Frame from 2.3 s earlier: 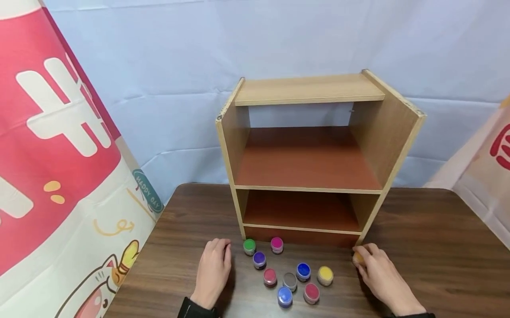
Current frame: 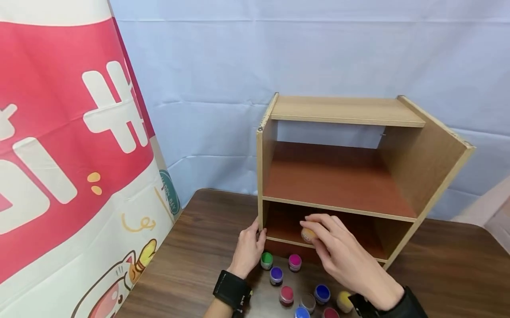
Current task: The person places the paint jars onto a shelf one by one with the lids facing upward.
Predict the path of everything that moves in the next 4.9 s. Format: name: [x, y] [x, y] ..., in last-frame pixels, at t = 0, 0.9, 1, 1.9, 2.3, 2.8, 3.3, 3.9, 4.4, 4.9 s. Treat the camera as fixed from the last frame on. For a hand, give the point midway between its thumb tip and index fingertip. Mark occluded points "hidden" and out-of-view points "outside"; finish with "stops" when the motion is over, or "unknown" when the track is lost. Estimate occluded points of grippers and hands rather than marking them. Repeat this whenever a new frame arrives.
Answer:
orange-yellow paint jar: [308, 234] [275, 191] [274, 189] [271, 185] stops
right hand: [311, 233] [279, 191] [278, 189] [275, 186] [283, 191] [298, 254] [296, 268] [300, 273] [300, 273] [298, 254]

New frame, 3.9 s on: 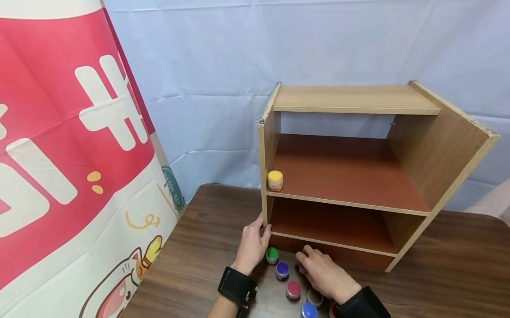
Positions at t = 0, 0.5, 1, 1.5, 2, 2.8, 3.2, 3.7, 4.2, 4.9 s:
magenta paint jar: [302, 263] [302, 263] [301, 251] [302, 218] [308, 194] [305, 185] stops
right hand: [305, 269] [305, 269] [303, 251] [306, 218] [312, 194] [310, 185] [310, 185] [322, 227] [329, 282] [329, 290]

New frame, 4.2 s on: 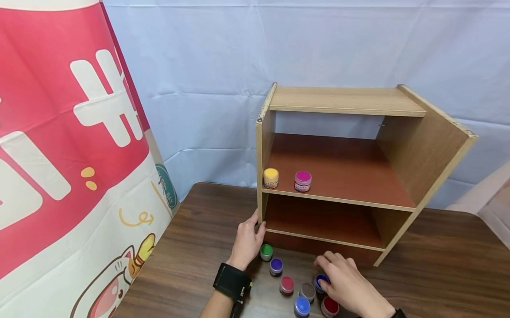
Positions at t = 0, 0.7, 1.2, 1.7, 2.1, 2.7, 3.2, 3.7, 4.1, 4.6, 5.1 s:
dark blue paint jar: [322, 284] [320, 282] [320, 282] [322, 272] [324, 251] [337, 207] [336, 197] [334, 189] stops
right hand: [321, 276] [321, 285] [322, 285] [322, 273] [324, 251] [339, 207] [338, 198] [338, 194] stops

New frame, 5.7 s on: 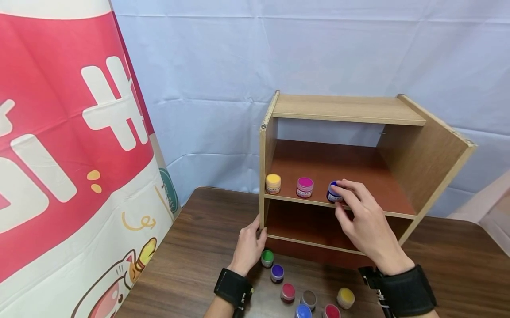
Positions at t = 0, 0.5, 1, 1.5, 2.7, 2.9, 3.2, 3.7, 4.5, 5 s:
yellow paint jar: [345, 298] [345, 298] [345, 298] [345, 298] [346, 297] [346, 297] [348, 293] [354, 279] [373, 235] [374, 219]
right hand: [339, 197] [347, 201] [350, 242] [343, 289] [342, 299] [342, 299] [344, 294] [351, 277] [372, 233] [374, 218]

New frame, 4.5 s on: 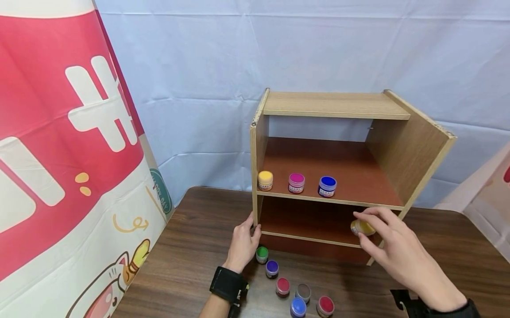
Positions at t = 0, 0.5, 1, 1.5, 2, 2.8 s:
yellow paint jar: [362, 227] [362, 211] [361, 201] [358, 195] [356, 192] [355, 191]
right hand: [362, 226] [364, 211] [364, 200] [362, 197] [360, 192] [360, 191]

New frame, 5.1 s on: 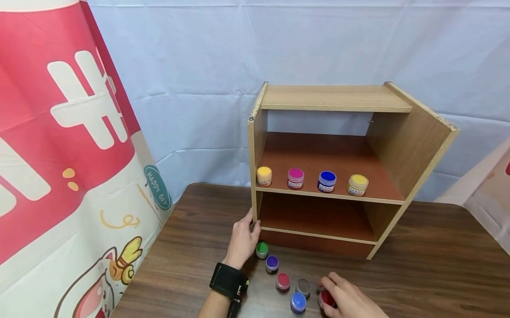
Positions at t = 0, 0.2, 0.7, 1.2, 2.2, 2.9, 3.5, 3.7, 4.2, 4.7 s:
red paint jar: [327, 299] [327, 299] [327, 299] [327, 299] [340, 277] [372, 232] [390, 204] [391, 199] [387, 194] [385, 191]
right hand: [324, 300] [325, 300] [325, 301] [325, 300] [338, 279] [368, 228] [393, 204] [394, 200] [393, 195] [392, 190]

